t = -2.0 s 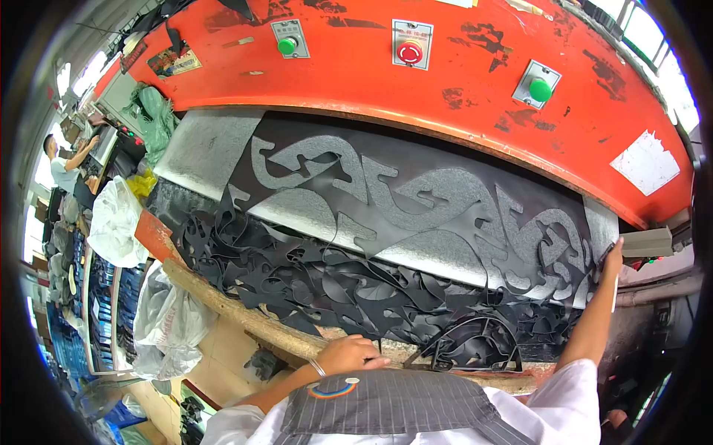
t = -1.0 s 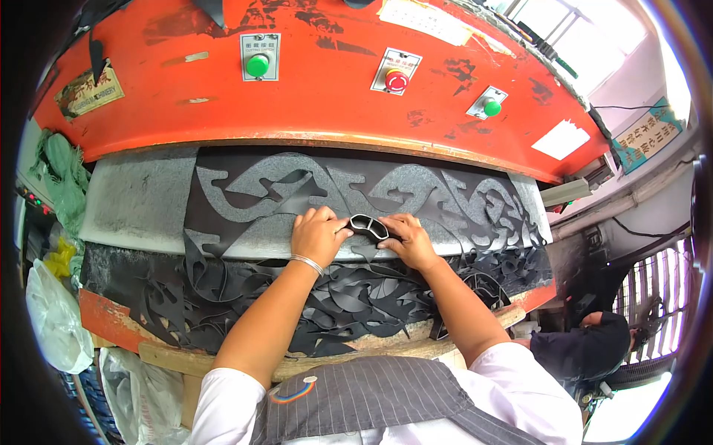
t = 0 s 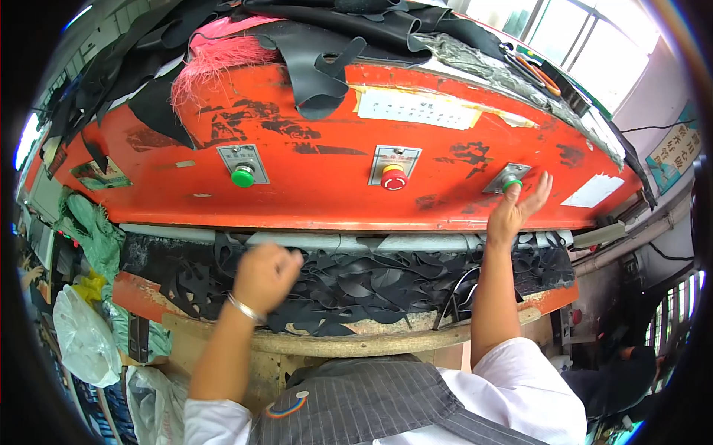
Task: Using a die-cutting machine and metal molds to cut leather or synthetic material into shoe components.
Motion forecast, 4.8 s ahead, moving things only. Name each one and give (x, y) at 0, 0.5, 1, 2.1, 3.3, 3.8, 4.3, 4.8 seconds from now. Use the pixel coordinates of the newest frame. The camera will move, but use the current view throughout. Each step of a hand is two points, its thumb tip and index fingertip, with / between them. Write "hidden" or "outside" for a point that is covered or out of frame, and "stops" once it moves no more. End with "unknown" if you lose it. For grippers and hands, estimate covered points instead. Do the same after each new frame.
small curved metal cutting die: hidden hidden (359, 220) (323, 199) hidden (317, 210) (341, 188) (248, 221)
sliding press table with grey cutting board and wooden handle: (340, 273) (325, 274) (309, 254) (310, 244) (324, 273) (309, 265) (315, 260) (315, 260)
left hand: (298, 259)/(284, 268) (310, 335)/(304, 338) (290, 332)/(290, 332) (314, 211)/(320, 200) (266, 330)/(259, 332) (272, 345)/(267, 335) (233, 231)/(234, 222) (235, 231)/(237, 220)
right hand: (516, 184)/(547, 174) (397, 204)/(403, 192) (365, 233)/(372, 216) (337, 219)/(335, 197) (484, 188)/(515, 180) (320, 209)/(333, 203) (335, 182)/(346, 187) (255, 222)/(247, 201)

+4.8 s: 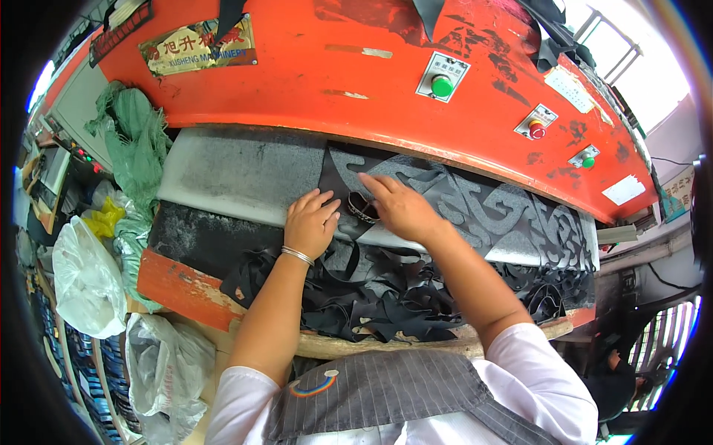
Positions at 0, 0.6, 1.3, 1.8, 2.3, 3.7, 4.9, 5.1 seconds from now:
small curved metal cutting die: (362, 207) (358, 206) (358, 209) hidden hidden (336, 163) hidden hidden
sliding press table with grey cutting board and wooden handle: (373, 250) (373, 250) (373, 250) (373, 250) (379, 252) (352, 245) (374, 280) (358, 282)
left hand: (335, 215)/(336, 201) (339, 215)/(334, 202) (327, 200)/(324, 190) (475, 160)/(456, 163) (386, 332)/(372, 323) (329, 212)/(320, 185) (374, 344)/(360, 346) (369, 349)/(358, 348)
right hand: (374, 210)/(365, 183) (360, 222)/(363, 196) (398, 232)/(419, 180) (612, 186)/(620, 197) (498, 196)/(515, 169) (327, 178)/(341, 167) (600, 195)/(606, 193) (372, 197)/(386, 179)

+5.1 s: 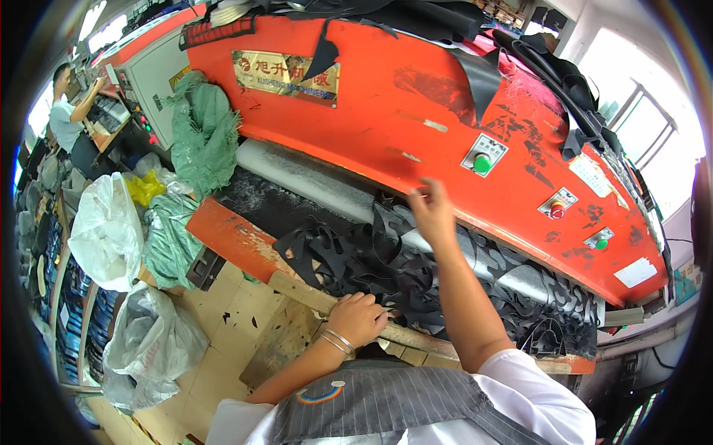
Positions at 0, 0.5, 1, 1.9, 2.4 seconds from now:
small curved metal cutting die: hidden (389, 178) (406, 234) hidden hidden
sliding press table with grey cutting board and wooden handle: (390, 261) (435, 252) stops
small black cut leather pieces: hidden hidden (383, 232) (345, 363) hidden
left hand: (386, 317)/(376, 316) (381, 272)/(380, 264) (377, 243)/(376, 228) (344, 367)/(341, 366) outside
right hand: (418, 188)/(429, 181) (381, 188)/(395, 180) (402, 244)/(403, 236) (622, 139)/(625, 134) unknown

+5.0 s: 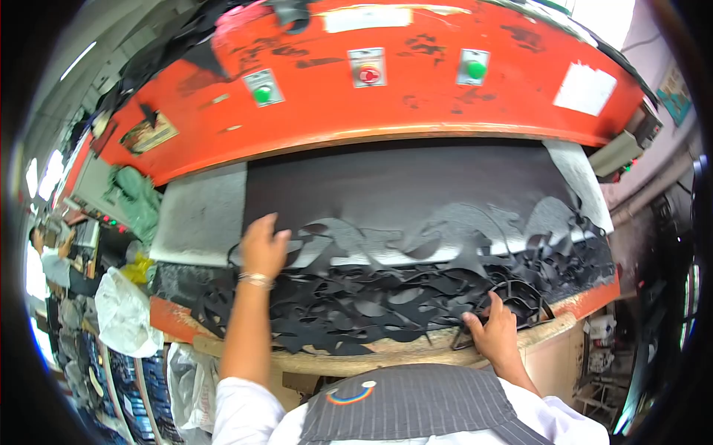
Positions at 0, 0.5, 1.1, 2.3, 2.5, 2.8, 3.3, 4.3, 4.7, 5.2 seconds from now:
large arch-shaped metal cutting die: (507, 309) (514, 315) (432, 226) (293, 205) (292, 205) (285, 205) (282, 206) (275, 210) (284, 215) (326, 185)
sliding press table with grey cutting board and wooden handle: (379, 267) (379, 267) (379, 267) (379, 267) (379, 267) (349, 283) (279, 301) (303, 279) (318, 270) (318, 270)
left hand: (285, 235)/(272, 217) (291, 231)/(281, 207) (300, 321)/(304, 303) (254, 204)/(244, 180) (252, 205)/(242, 181) (247, 208)/(238, 188) (247, 178)/(244, 188) (290, 357)/(282, 355) (279, 253)/(274, 233) (274, 214)/(269, 194)
right hand: (469, 318)/(496, 292) (481, 327)/(502, 307) (414, 296)/(424, 288) (321, 226)/(324, 209) (320, 228)/(324, 211) (319, 225)/(323, 198) (560, 115)/(589, 120) (329, 335)/(321, 319) (265, 220)/(266, 217) (356, 171)/(363, 169)

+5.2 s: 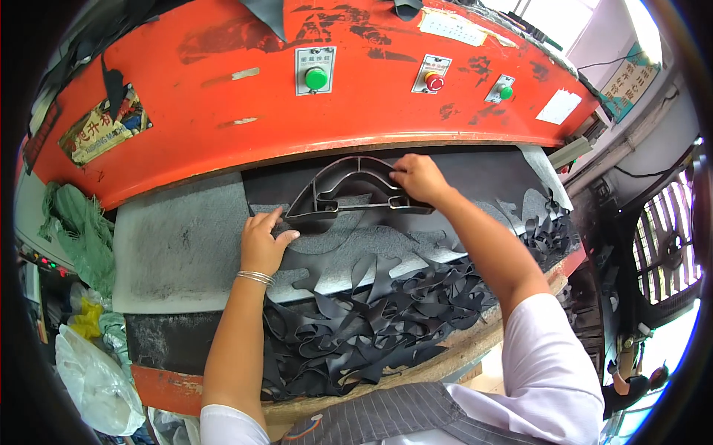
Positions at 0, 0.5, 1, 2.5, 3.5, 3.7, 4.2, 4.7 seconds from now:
large arch-shaped metal cutting die: (356, 191) (355, 190) (356, 189) hidden (348, 190) (357, 267) (531, 300) (569, 237)
sliding press table with grey cutting board and wooden handle: (356, 284) (356, 284) (356, 284) (367, 277) (368, 265) stops
left hand: (295, 235)/(282, 210) (287, 223)/(283, 218) (287, 224)/(282, 220) (376, 392)/(370, 389) (292, 321)/(290, 306) (234, 299)/(263, 277) (499, 291)/(494, 280) (424, 310)/(410, 307)
right hand: (392, 174)/(396, 171) (401, 214)/(403, 176) (407, 219)/(410, 185) (396, 398)/(388, 378) (380, 210)/(392, 170) (397, 249)/(395, 228) (520, 329)/(526, 280) (558, 291)/(558, 234)

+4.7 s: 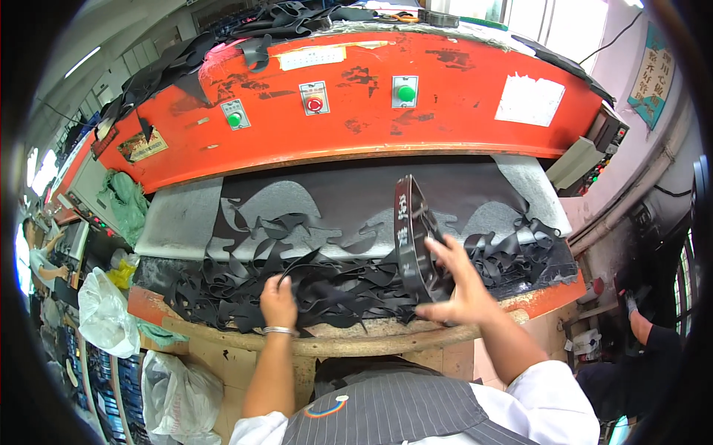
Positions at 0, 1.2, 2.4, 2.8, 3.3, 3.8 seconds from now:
large arch-shaped metal cutting die: (419, 239) (348, 188) hidden hidden (354, 183) (362, 162)
sliding press table with grey cutting board and wooden handle: (351, 261) (351, 261) (351, 261) (353, 276) (361, 266) (361, 266)
left hand: (292, 281)/(286, 277) (328, 218)/(319, 203) (277, 242)/(272, 252) (357, 358)/(354, 339) (343, 290)/(339, 278) (341, 239)/(339, 220)
right hand: (421, 310)/(424, 239) (382, 220)/(387, 198) (396, 234)/(394, 217) (378, 355)/(372, 337) (342, 244)/(339, 236) (341, 146)/(341, 143)

